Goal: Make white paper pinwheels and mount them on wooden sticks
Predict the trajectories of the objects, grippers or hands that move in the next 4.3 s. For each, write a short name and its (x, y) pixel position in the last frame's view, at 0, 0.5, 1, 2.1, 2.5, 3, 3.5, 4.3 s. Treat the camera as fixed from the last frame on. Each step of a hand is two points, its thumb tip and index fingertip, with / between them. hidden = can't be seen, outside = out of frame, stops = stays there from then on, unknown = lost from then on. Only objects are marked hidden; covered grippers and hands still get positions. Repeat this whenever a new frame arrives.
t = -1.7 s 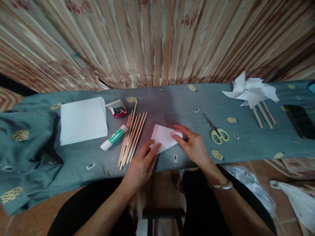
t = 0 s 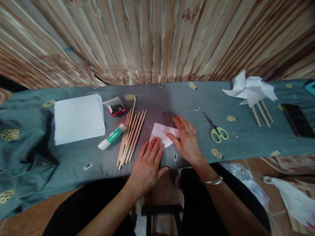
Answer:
white square paper sheet: (162, 136) (166, 136) (166, 136) (167, 138) (169, 139) (170, 134) (169, 136) (168, 139)
left hand: (168, 167)/(164, 146) (168, 167)/(165, 146) (165, 166)/(165, 148) (152, 154)/(147, 135) (154, 152)/(156, 132) (167, 150)/(176, 137) (160, 150)/(165, 150) (157, 154)/(159, 148)
right hand: (168, 134)/(172, 119) (183, 132)/(193, 117) (181, 134)/(192, 118) (165, 159)/(163, 142) (180, 142)/(184, 125) (182, 149)/(177, 147) (181, 159)/(181, 140) (183, 142)/(179, 135)

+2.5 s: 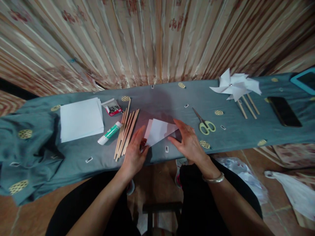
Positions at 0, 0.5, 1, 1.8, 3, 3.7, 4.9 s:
left hand: (147, 145)/(147, 127) (156, 141)/(163, 129) (151, 142)/(155, 142) (148, 146)/(151, 141) (164, 158)/(163, 141) (164, 158)/(163, 139) (153, 163)/(151, 145)
right hand: (170, 136)/(173, 119) (171, 141)/(167, 140) (171, 150)/(169, 133) (172, 135)/(169, 130) (165, 128)/(165, 122) (165, 127)/(165, 122) (180, 129)/(185, 118)

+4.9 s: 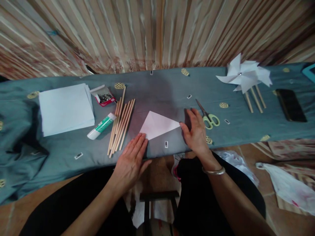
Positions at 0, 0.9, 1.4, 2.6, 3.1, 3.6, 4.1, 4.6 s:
white square paper sheet: (157, 127) (155, 126) (157, 120) (143, 102) (114, 97) (111, 93) (131, 103) (133, 105)
green-handled scissors: (207, 116) (207, 116) (207, 116) (203, 116) (182, 124) (168, 146) (165, 150) (165, 149)
left hand: (150, 159)/(149, 140) (140, 146)/(138, 130) (134, 126)/(132, 116) (123, 115)/(120, 109) (93, 113)/(91, 106) (90, 111)/(89, 111) (111, 115)/(106, 113) (111, 116)/(108, 113)
right hand: (181, 123)/(187, 110) (169, 129)/(169, 121) (183, 125)/(182, 125) (207, 124)/(208, 118) (186, 140)/(183, 126) (177, 170)/(154, 144) (171, 177)/(153, 150) (171, 174)/(153, 149)

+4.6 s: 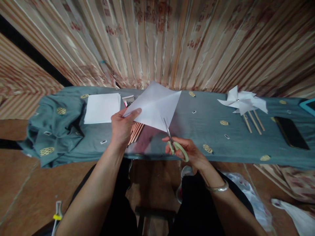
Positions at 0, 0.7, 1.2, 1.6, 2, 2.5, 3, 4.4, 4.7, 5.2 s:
white square paper sheet: (155, 106) (155, 107) (154, 107) (154, 107) (153, 107) (152, 107) (153, 106) (162, 114) stops
left hand: (142, 110)/(139, 109) (142, 111)/(139, 109) (142, 111)/(139, 109) (140, 110)/(138, 110) (139, 111)/(137, 110) (137, 110)/(135, 110) (139, 111)/(136, 110) (149, 117)/(146, 115) stops
right hand: (175, 154)/(162, 141) (173, 154)/(161, 142) (172, 154)/(161, 142) (170, 156)/(161, 143) (168, 154)/(160, 144) (165, 153)/(160, 143) (166, 153)/(162, 143) (166, 148)/(165, 146) stops

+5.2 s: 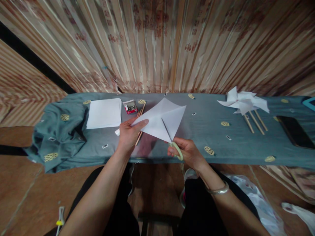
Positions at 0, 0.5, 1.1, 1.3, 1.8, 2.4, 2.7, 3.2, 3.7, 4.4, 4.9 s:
white square paper sheet: (162, 117) (162, 117) (165, 131) (169, 140) (176, 129) (178, 121) (177, 119) (159, 111) (149, 107) (154, 109) (154, 109)
green-handled scissors: (172, 142) (172, 143) (214, 129) (197, 132) (200, 130) (202, 127) (203, 126) (187, 135) (166, 151) (168, 150) (168, 149)
left hand: (150, 121)/(147, 119) (150, 120)/(147, 117) (156, 129)/(152, 125) (162, 134)/(158, 133) (174, 137)/(170, 132) (175, 130)/(171, 126) (176, 131)/(171, 124) (163, 123)/(153, 113) (155, 119)/(146, 109) (158, 122)/(149, 113) (157, 124)/(148, 112)
right hand: (166, 150)/(166, 148) (166, 151)/(163, 147) (201, 135)/(204, 124) (188, 139)/(192, 124) (188, 135)/(191, 128) (188, 132)/(193, 124) (190, 129)/(192, 123) (177, 138)/(177, 134) (159, 163)/(159, 155) (162, 157)/(159, 152) (162, 159)/(160, 152)

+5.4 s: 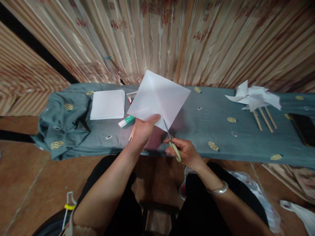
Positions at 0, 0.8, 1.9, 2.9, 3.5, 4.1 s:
white square paper sheet: (157, 100) (160, 102) (164, 106) (168, 109) (169, 110) (164, 106)
left hand: (160, 115)/(152, 103) (162, 117)/(155, 107) (167, 120)/(161, 112) (169, 124)/(163, 119) (170, 123)/(164, 119) (167, 119)/(161, 113)
right hand: (165, 151)/(164, 144) (165, 151)/(163, 143) (166, 148)/(165, 142) (167, 146)/(166, 144) stops

